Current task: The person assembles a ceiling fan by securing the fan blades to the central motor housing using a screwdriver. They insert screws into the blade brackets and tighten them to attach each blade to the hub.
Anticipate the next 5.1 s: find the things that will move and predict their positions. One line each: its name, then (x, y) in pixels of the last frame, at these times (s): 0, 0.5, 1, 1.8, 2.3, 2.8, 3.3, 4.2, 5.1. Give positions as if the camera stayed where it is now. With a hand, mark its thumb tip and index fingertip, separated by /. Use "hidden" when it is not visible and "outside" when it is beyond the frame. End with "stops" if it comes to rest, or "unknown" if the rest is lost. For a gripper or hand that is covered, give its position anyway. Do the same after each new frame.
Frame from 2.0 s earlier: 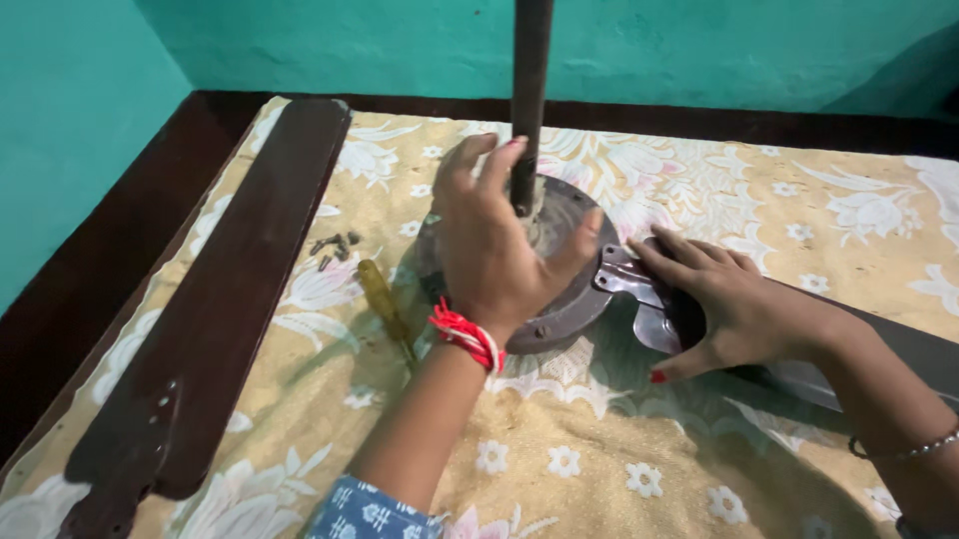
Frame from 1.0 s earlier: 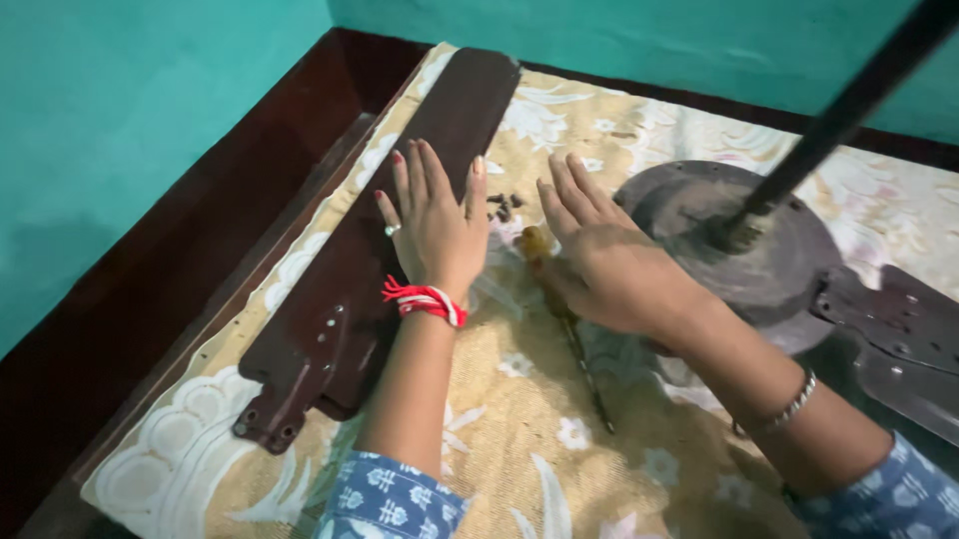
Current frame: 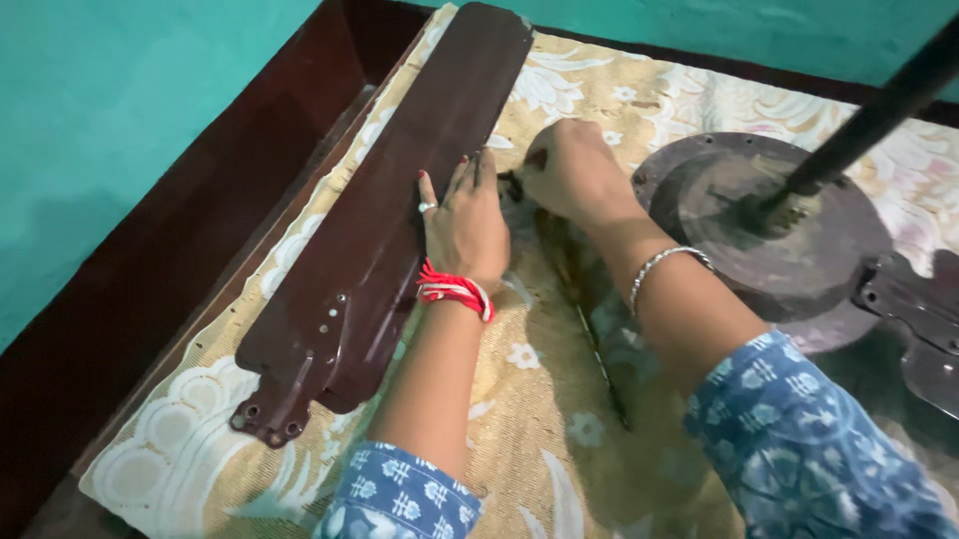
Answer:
dark brown fan blade with bracket: (922, 322) (922, 322) (922, 322) outside outside outside outside outside outside
small dark screw: (527, 165) (565, 186) (944, 282) outside outside (862, 229) (848, 246) (855, 265) hidden
left hand: (484, 200)/(484, 153) (487, 204)/(477, 154) (510, 191)/(496, 129) (872, 301)/(839, 312) (903, 317)/(957, 344) (902, 313)/(933, 344) (885, 321)/(905, 338) (907, 326)/(916, 370) (917, 325)/(930, 343)
right hand: (532, 169)/(535, 161) (583, 200)/(568, 180) (956, 302)/(957, 270) outside outside (892, 244)/(879, 221) (882, 264)/(861, 238) (890, 274)/(877, 252) (893, 280)/(870, 249)

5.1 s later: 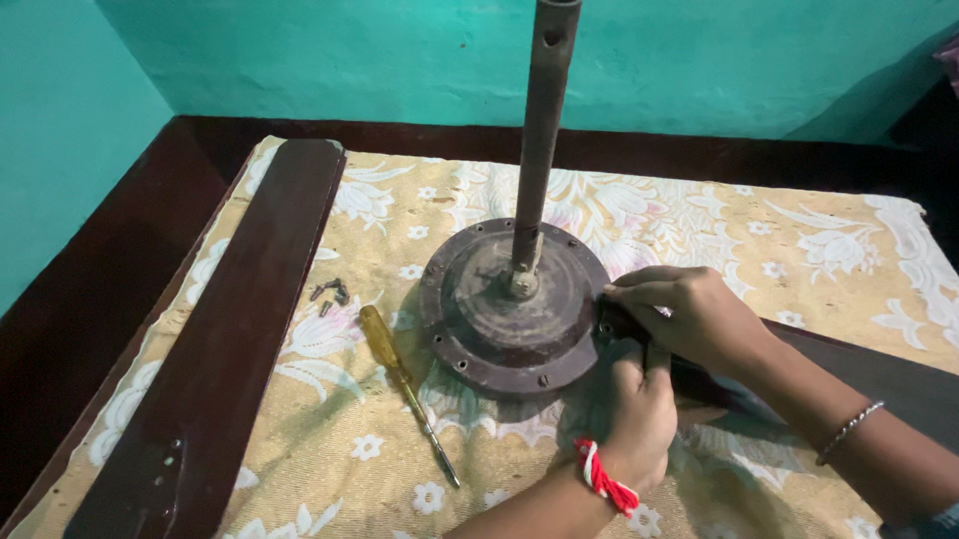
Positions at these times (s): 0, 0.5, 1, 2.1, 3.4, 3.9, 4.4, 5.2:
yellow-handled screwdriver: (405, 388) (405, 388) (405, 388) (381, 360) (723, 233) (762, 244) (778, 244) (774, 263)
dark brown fan blade with bracket: (832, 374) (826, 376) (832, 382) (844, 410) (883, 413) (879, 412) (885, 412) (887, 414)
left hand: (659, 342)/(675, 353) (664, 342)/(678, 355) (655, 342)/(673, 339) (371, 293)/(337, 264) (679, 189)/(665, 75) (728, 194)/(752, 90) (743, 180)/(765, 85) (734, 201)/(749, 107)
right hand: (631, 313)/(609, 292) (637, 314)/(607, 294) (628, 311)/(608, 294) (628, 314)/(614, 258) (616, 315)/(615, 297) (616, 315)/(603, 296) (617, 313)/(606, 297) (617, 314)/(613, 302)

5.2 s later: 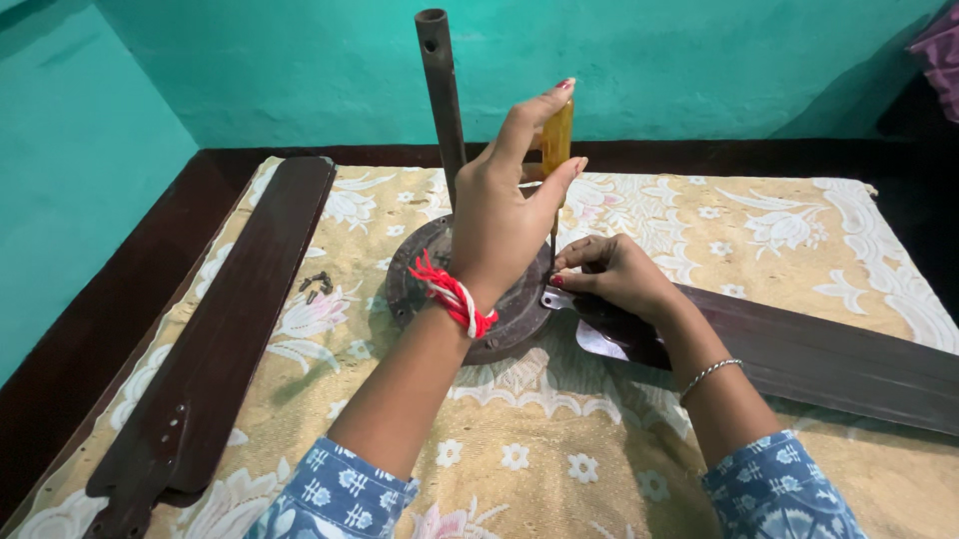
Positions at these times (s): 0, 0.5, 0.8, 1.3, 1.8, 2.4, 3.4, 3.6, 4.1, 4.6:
yellow-handled screwdriver: (556, 183) (559, 186) (557, 189) (556, 189) (555, 187) (566, 184) (558, 190) (567, 195) (570, 202) (575, 203)
dark brown fan blade with bracket: (787, 355) (798, 362) (795, 363) (798, 361) (796, 361) (795, 360) (800, 364) (805, 364) stops
left hand: (585, 161)/(564, 87) (589, 153)/(568, 78) (587, 159)/(568, 85) (590, 162)/(573, 89) (590, 121)/(555, 83) (594, 114)/(585, 82) (580, 98)/(578, 79) (597, 105)/(593, 82) (611, 106)/(600, 81) (619, 103)/(616, 85)

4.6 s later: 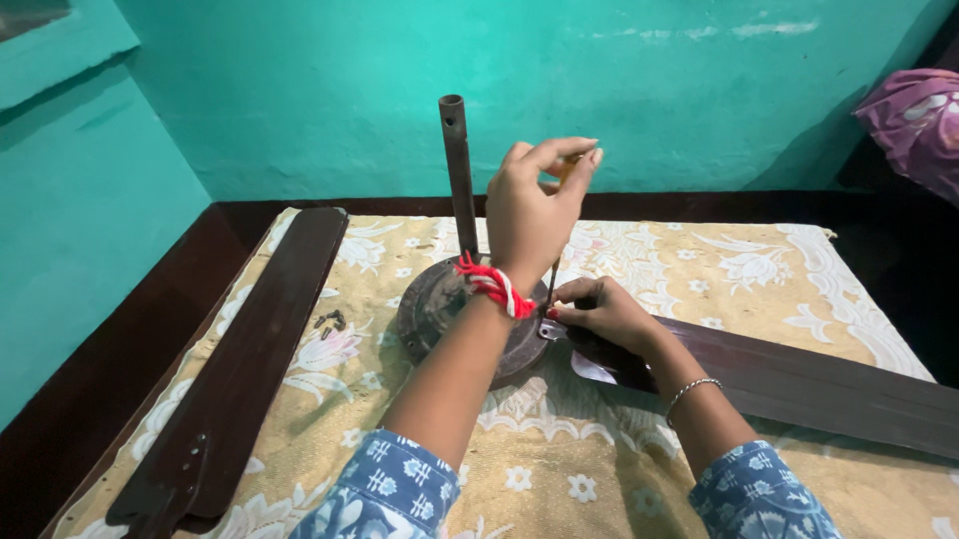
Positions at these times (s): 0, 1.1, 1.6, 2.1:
left hand: (594, 156)/(591, 142) (575, 163)/(584, 138) (589, 166)/(597, 145) (590, 155)/(586, 136)

